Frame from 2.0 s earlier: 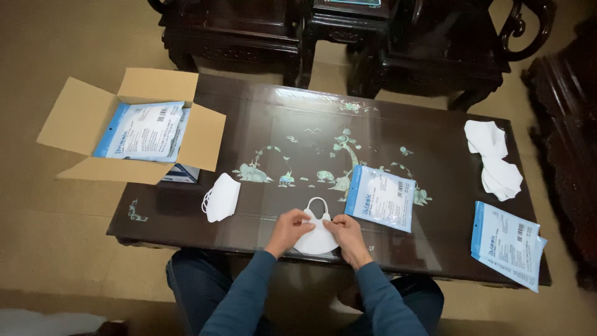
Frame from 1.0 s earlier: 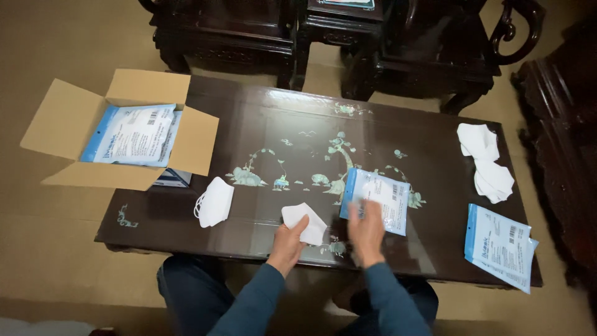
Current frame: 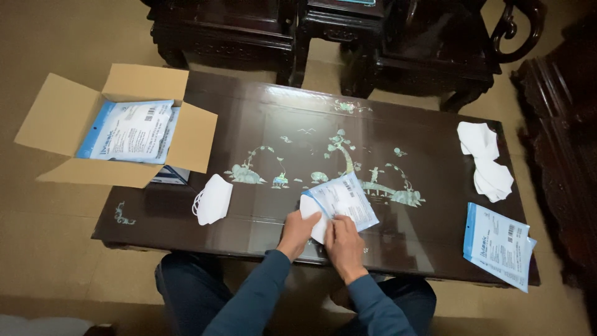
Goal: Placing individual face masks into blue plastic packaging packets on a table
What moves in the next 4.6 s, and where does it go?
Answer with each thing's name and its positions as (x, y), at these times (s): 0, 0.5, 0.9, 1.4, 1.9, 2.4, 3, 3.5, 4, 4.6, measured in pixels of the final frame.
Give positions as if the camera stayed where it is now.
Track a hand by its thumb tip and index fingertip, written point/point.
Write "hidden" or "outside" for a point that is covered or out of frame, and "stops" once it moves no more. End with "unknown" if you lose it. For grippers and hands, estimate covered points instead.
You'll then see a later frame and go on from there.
blue plastic mask packet: (342, 203) (333, 212) (324, 217) (327, 222) (319, 217) (323, 216) (320, 219) (345, 208) (367, 207) (377, 208)
left hand: (323, 213)/(317, 214) (325, 210)/(333, 216) (324, 217)/(316, 218) (325, 222)/(317, 216) (315, 216)/(304, 215) (310, 211)/(308, 214) (313, 220)/(310, 204) (293, 215)/(281, 200) stops
right hand: (331, 224)/(333, 227) (319, 232)/(322, 236) (345, 220)/(360, 209) (334, 224)/(338, 220) (328, 225)/(332, 218) (332, 225)/(335, 220) (328, 231)/(327, 225) (345, 239)/(349, 211) (359, 219)/(359, 205) (306, 222)/(309, 203)

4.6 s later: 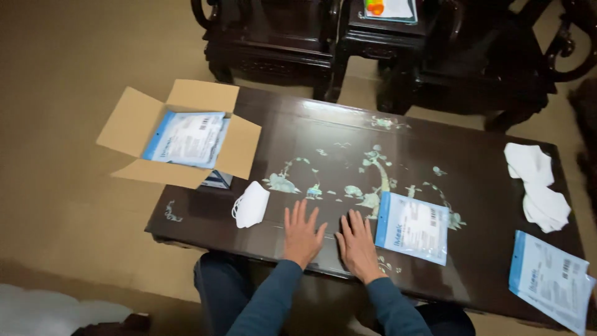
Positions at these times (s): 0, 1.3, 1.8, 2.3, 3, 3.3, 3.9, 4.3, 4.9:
blue plastic mask packet: (412, 228) (412, 228) (412, 228) (412, 228) (412, 228) (416, 226) (375, 221) (370, 226) (362, 228)
white folded face mask: (252, 204) (327, 222) (339, 211) (338, 238) (334, 236) (336, 236) (344, 237) (346, 236) hidden
left hand: (324, 224)/(316, 207) (320, 224)/(314, 218) (334, 221)/(330, 220) (326, 226)/(331, 223) (339, 226)/(334, 228) (342, 226)/(337, 229) (350, 229)/(344, 230) (347, 215)/(362, 223) (356, 226)/(351, 225)
right hand: (338, 235)/(343, 216) (347, 218)/(350, 207) (342, 225)/(341, 225) (348, 227)/(345, 223) (383, 221)/(400, 216) (392, 225)/(394, 229) (363, 235)/(363, 236) (356, 239)/(357, 244) (378, 233)/(379, 226)

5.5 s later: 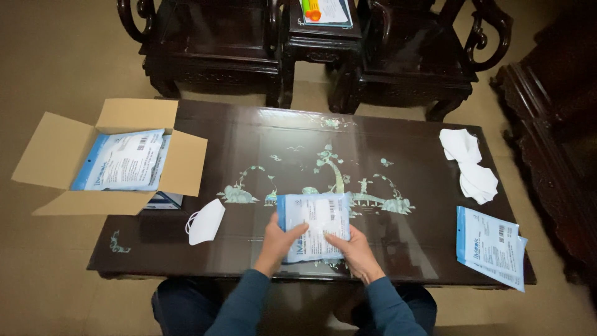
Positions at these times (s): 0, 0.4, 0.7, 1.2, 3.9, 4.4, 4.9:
blue plastic mask packet: (314, 227) (322, 220) (312, 222) (341, 214) (376, 212) stops
white folded face mask: (206, 221) (206, 221) (206, 221) (206, 221) hidden hidden (313, 209)
left hand: (305, 224)/(283, 210) (297, 224)/(285, 199) (303, 226)/(301, 215) (294, 232)/(286, 216) unknown
right hand: (327, 236)/(328, 225) (338, 238)/(333, 221) (345, 224)/(320, 226) (337, 247)/(341, 221) unknown

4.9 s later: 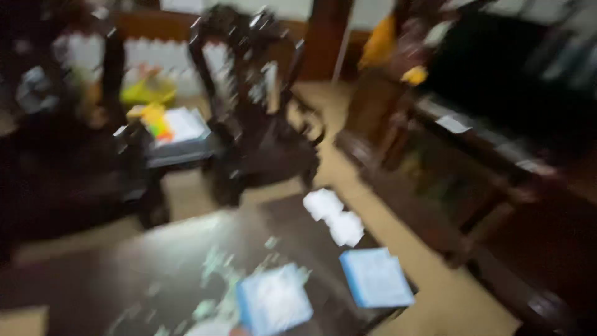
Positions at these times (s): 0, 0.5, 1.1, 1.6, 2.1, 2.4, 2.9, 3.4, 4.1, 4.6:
blue plastic mask packet: (274, 300) (274, 300) (274, 300) (276, 295) (256, 319) (247, 324) (234, 332) outside outside outside
white folded face mask: (211, 329) outside outside outside outside outside hidden hidden hidden hidden
left hand: (241, 289)/(246, 279) outside outside outside outside outside (211, 335)/(233, 330) outside outside outside

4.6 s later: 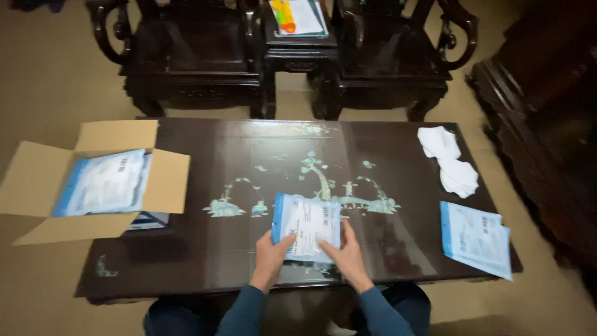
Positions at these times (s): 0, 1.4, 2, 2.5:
blue plastic mask packet: (307, 228) (296, 229) (94, 167) (88, 181)
left hand: (295, 236)/(292, 232) (279, 234)/(274, 229) (65, 174)/(57, 179) (123, 159)/(104, 145)
right hand: (319, 247)/(333, 223) (332, 234)/(337, 222) stops

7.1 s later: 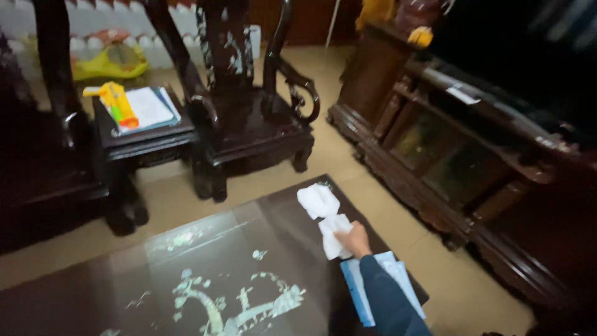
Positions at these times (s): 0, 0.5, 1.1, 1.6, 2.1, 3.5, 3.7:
stack of white face masks: (336, 236) (258, 297) outside outside outside outside outside

